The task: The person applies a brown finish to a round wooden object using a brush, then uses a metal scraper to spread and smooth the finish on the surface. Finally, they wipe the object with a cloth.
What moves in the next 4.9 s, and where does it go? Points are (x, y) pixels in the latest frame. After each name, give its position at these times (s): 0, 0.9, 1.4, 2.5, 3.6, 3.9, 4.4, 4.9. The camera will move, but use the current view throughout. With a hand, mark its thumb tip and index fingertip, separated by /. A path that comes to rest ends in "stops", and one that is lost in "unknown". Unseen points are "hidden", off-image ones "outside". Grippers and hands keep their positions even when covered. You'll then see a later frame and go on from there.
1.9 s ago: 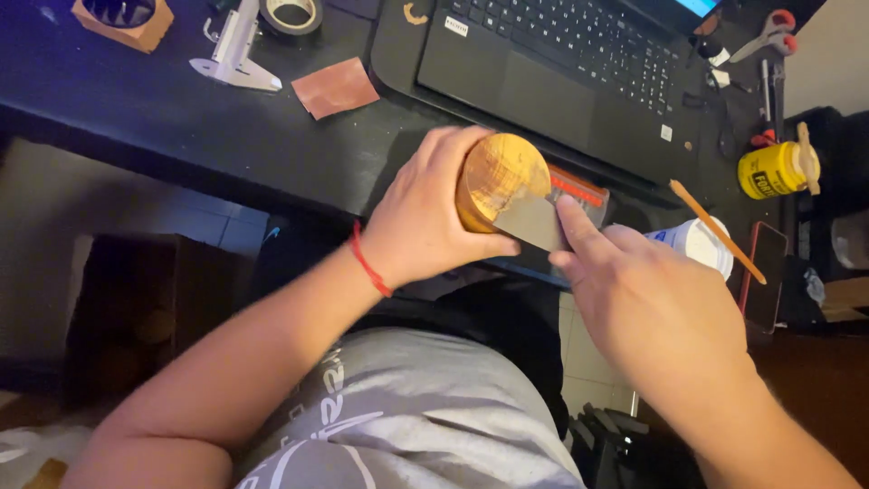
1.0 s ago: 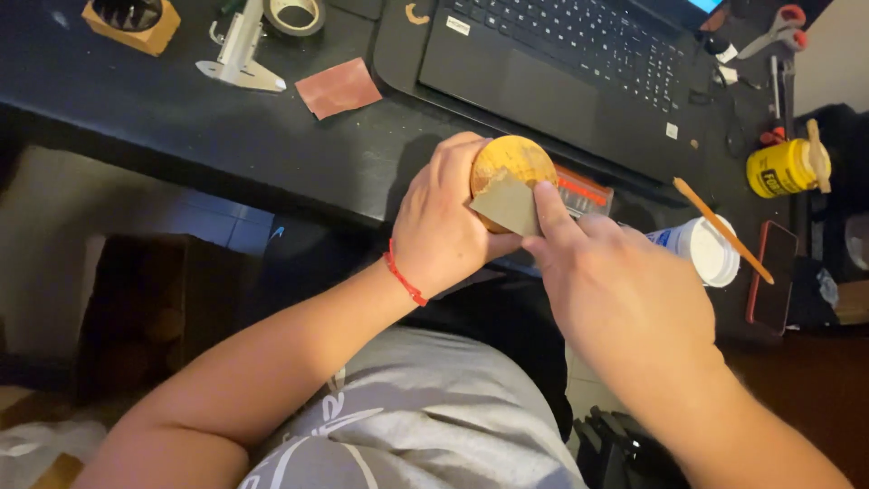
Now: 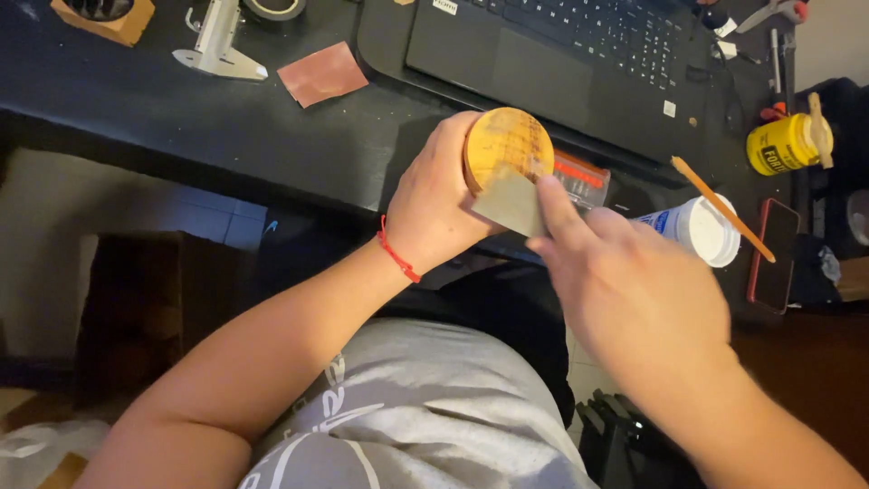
round wooden cup: (508, 149) (509, 158) (499, 161) (485, 174) stops
metal scraper with yellow handle: (519, 205) (567, 199) (554, 182) (536, 216) (582, 158) (543, 160) (525, 144) (538, 147)
left hand: (523, 208)/(484, 122) (481, 137)/(504, 110) (507, 226)/(507, 123) (468, 236)/(509, 144) (460, 236)/(504, 151) (456, 236)/(501, 147) stops
right hand: (539, 249)/(549, 179) (592, 239)/(597, 186) (584, 218)/(590, 161) (570, 234)/(542, 177) (595, 203)/(614, 165) (579, 181)/(553, 143) (579, 179)/(538, 131) (606, 178)/(553, 137)

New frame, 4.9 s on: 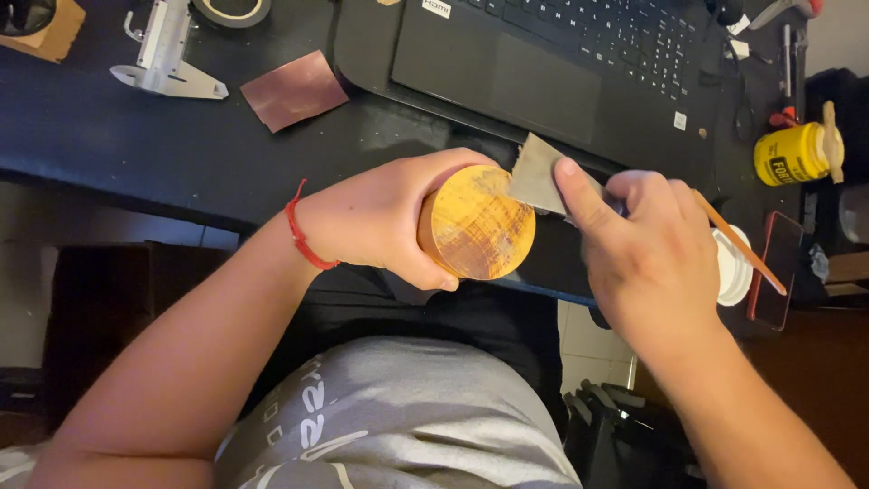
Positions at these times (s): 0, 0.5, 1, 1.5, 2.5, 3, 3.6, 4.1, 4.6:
metal scraper with yellow handle: (543, 178) (534, 187) (520, 213) (519, 229) (523, 215) (512, 234) (533, 236) (520, 213) (523, 219)
right hand: (616, 213)/(561, 172) (614, 221)/(552, 176) (607, 254)/(541, 203) (598, 275)/(540, 224) (596, 250)/(537, 213) (588, 261)/(531, 231) (615, 266)/(550, 230) (600, 240)/(544, 210) (605, 246)/(543, 212)

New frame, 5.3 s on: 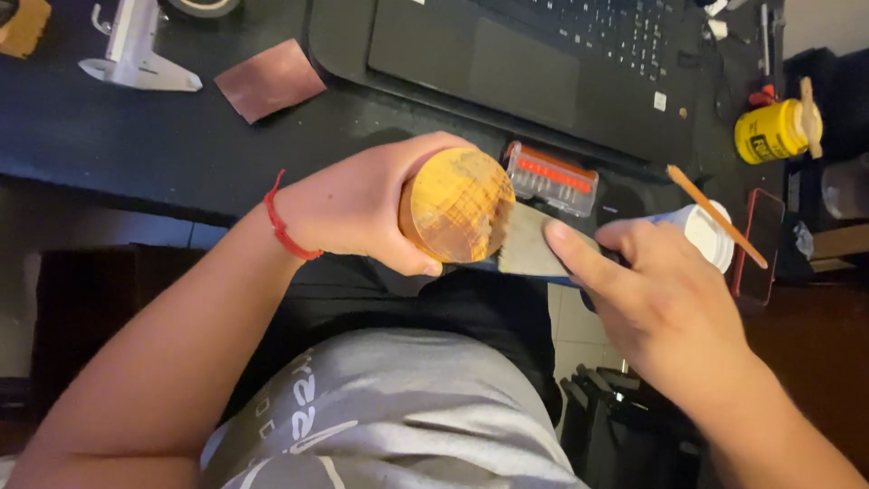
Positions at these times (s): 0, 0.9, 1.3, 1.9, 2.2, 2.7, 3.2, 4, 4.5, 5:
round wooden cup: (459, 205) (456, 203) (454, 206) (458, 207) (459, 208) (458, 207) (456, 207) (457, 207) (460, 207) (344, 244)
metal scraper with yellow handle: (535, 243) (517, 240) (523, 250) (550, 240) (539, 239) (569, 237) (529, 253) (539, 239) (596, 237) (465, 232)
left hand: (437, 268)/(482, 172) (432, 266)/(481, 176) (433, 270)/(479, 178) (433, 270)/(480, 181) (432, 270)/(482, 181) (434, 271)/(479, 175) (436, 269)/(479, 180) (430, 272)/(478, 176) (434, 271)/(479, 158) (370, 319)/(354, 182)
right hand: (613, 272)/(558, 237) (567, 262)/(523, 230) (622, 287)/(540, 239) (588, 240)/(622, 276) (571, 240)/(605, 262) (610, 256)/(607, 251) (630, 284)/(557, 240) (571, 240)/(614, 268) (611, 286)/(600, 246) (512, 262)/(489, 230)

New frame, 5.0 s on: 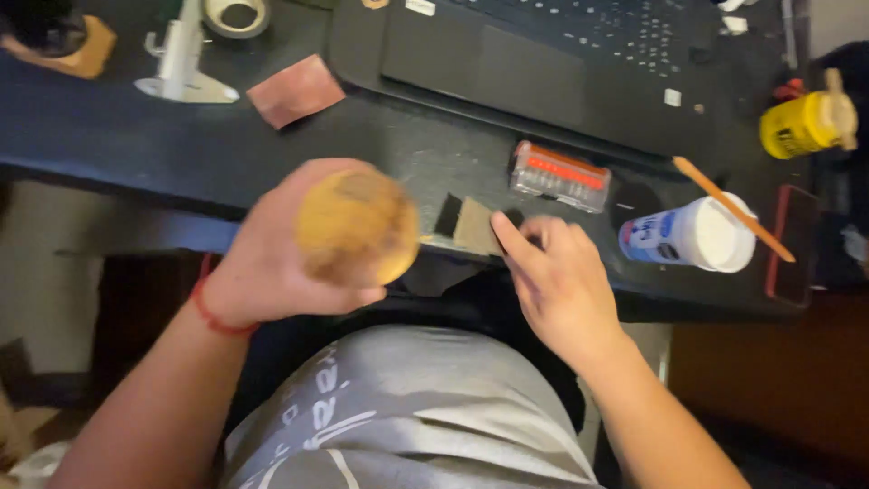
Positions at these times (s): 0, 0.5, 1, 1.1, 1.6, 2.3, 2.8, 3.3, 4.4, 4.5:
round wooden cup: (357, 228) (60, 342) outside outside outside outside outside outside outside outside
metal scraper with yellow handle: (478, 228) (514, 206) (514, 206) (514, 206) (514, 206) (514, 206) hidden hidden hidden hidden
reddish sandpaper piece: (296, 91) (272, 110) (192, 249) outside outside outside outside outside outside outside
left hand: (380, 297)/(367, 173) (130, 376)/(47, 299) (61, 418)/outside (50, 423)/outside outside (10, 426)/outside (37, 439)/outside (34, 443)/outside (12, 435)/outside outside
right hand: (521, 254)/(497, 221) (299, 181)/(255, 112) (168, 238)/(128, 195) outside outside outside outside outside outside outside

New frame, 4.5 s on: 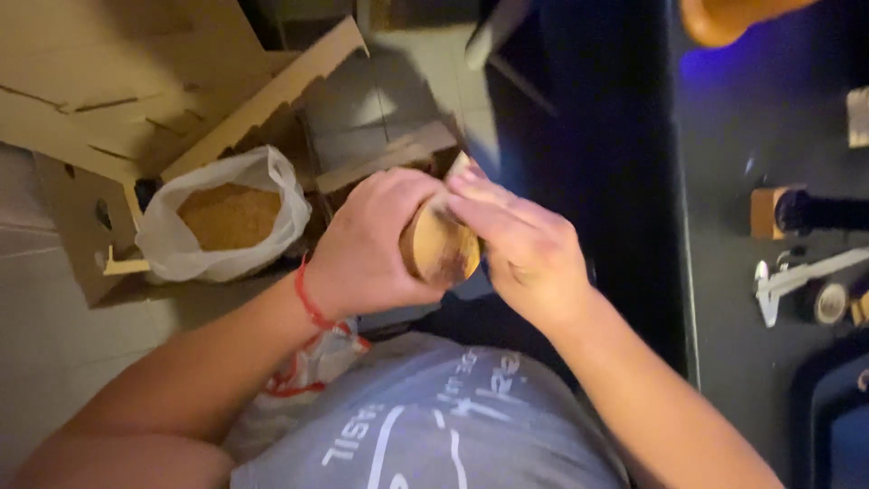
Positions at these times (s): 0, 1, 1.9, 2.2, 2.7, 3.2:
round wooden cup: (443, 242) (442, 228) (450, 225) (459, 248) (450, 255) (443, 231)
reddish sandpaper piece: (459, 177) (487, 202) (440, 251) (479, 194) (484, 202) (488, 211)
left hand: (450, 282)/(450, 200) (460, 284)/(462, 200) (461, 290)/(466, 204) (465, 305)/(470, 214) (469, 291)/(477, 231) (455, 274)/(452, 197)
right hand: (478, 237)/(444, 213) (501, 237)/(474, 219) (464, 279)/(430, 272) (484, 231)/(461, 214) (471, 248)/(432, 214) (508, 245)/(482, 225)

